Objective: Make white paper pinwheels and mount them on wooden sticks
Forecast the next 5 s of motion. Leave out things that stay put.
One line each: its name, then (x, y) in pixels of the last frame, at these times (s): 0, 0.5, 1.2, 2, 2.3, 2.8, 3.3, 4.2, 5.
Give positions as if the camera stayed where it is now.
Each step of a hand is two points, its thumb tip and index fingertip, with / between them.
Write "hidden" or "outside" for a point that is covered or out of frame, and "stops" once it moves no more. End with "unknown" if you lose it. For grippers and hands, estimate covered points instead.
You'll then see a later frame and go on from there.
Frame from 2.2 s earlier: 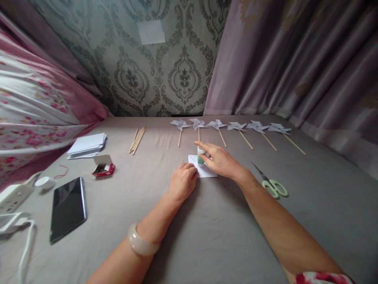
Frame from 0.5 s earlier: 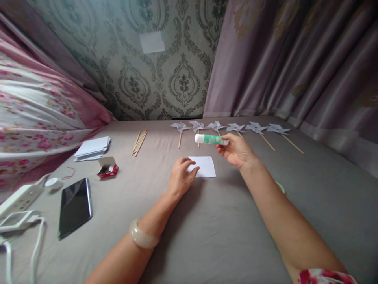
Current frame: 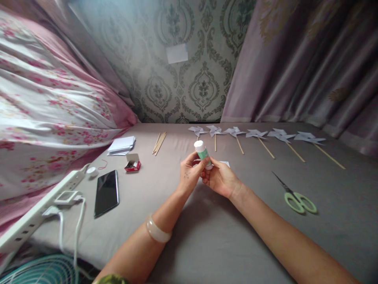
green and white glue stick: (203, 155) (159, 150) (156, 153) stops
left hand: (210, 159)/(208, 155) (163, 154)/(162, 151) (162, 159)/(159, 155) (163, 164)/(157, 161) (173, 175)/(171, 173) (216, 183)/(215, 176) (210, 182)/(211, 179) stops
right hand: (207, 158)/(201, 162) (220, 152)/(215, 154) (235, 142)/(229, 145) (230, 146)/(226, 148) (221, 156)/(218, 158) (216, 182)/(216, 179) (217, 181)/(216, 182) (218, 182)/(218, 182) (220, 178)/(218, 182)

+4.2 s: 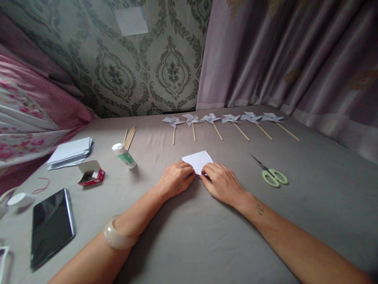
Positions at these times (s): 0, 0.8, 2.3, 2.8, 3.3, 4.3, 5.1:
right hand: (202, 176)/(202, 176) (203, 171)/(202, 176) (203, 168)/(203, 170) (202, 168)/(200, 166) (208, 167)/(199, 164) (207, 166)/(199, 167) (208, 164)/(197, 164)

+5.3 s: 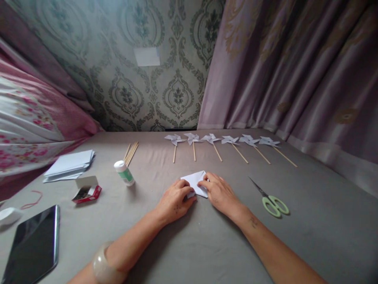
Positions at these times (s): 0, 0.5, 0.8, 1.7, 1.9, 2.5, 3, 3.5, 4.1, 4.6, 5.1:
left hand: (194, 198)/(196, 195) (194, 199)/(195, 194) (193, 197)/(194, 193) (184, 187)/(189, 188) (183, 185)/(188, 186) (181, 184)/(187, 183) (181, 185)/(188, 184) (187, 196)/(195, 190) (189, 195)/(191, 196) (192, 198)/(189, 199) (193, 196)/(189, 198)
right hand: (206, 186)/(198, 188) (207, 187)/(197, 187) (209, 188)/(197, 184) (216, 193)/(209, 188) (207, 202)/(202, 192) (199, 203)/(199, 201) (201, 197)/(199, 199) (202, 195)/(200, 198) (200, 191)/(198, 194) stops

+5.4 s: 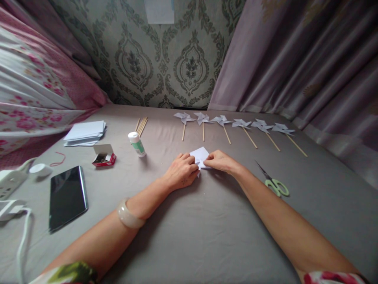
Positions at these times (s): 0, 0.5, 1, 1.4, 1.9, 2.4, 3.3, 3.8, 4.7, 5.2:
left hand: (199, 171)/(195, 173) (199, 167)/(199, 166) (201, 165)/(203, 164) (202, 165)/(202, 164) (202, 163)/(202, 163) (200, 159)/(202, 160) (192, 152)/(195, 151) (188, 159)/(191, 160) (196, 173)/(201, 170) (197, 174)/(202, 172)
right hand: (207, 165)/(206, 168) (206, 165)/(206, 167) (205, 164)/(206, 167) (205, 164)/(206, 167) (212, 160)/(214, 165) (223, 167)/(222, 173) (209, 172)/(206, 173) (201, 175)/(199, 178) (201, 172)/(200, 177) (203, 171)/(203, 174)

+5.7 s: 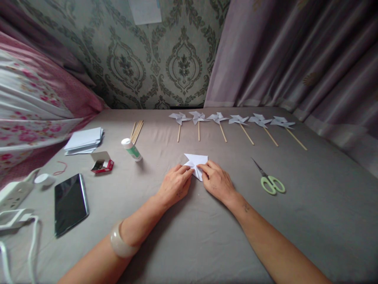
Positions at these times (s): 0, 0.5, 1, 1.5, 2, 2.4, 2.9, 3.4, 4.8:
left hand: (191, 176)/(197, 173) (192, 176)/(197, 173) (192, 177)/(196, 174) (185, 171)/(189, 166) (180, 167)/(184, 165) (180, 165)/(183, 163) (179, 165)/(183, 162) (187, 176)/(190, 172) unknown
right hand: (203, 172)/(196, 168) (204, 174)/(196, 170) (203, 173)/(196, 169) (202, 169)/(196, 169) (201, 171)/(198, 173) (203, 169)/(195, 169) (204, 168)/(195, 166) (211, 176)/(205, 172) (148, 158)/(147, 149)

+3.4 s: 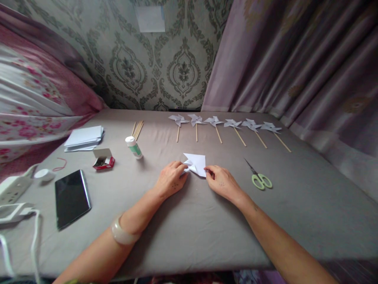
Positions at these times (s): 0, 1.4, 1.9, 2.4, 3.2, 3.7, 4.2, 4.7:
green and white glue stick: (134, 148) (134, 148) (132, 147) (150, 133) (207, 157) (201, 158) (196, 160) (195, 159)
right hand: (208, 173)/(203, 170) (151, 156)/(150, 147) (129, 155)/(131, 145) (142, 142)/(150, 133) (210, 161)/(204, 155) (204, 160)/(201, 158) (202, 157)/(198, 160) (198, 158)/(193, 158)

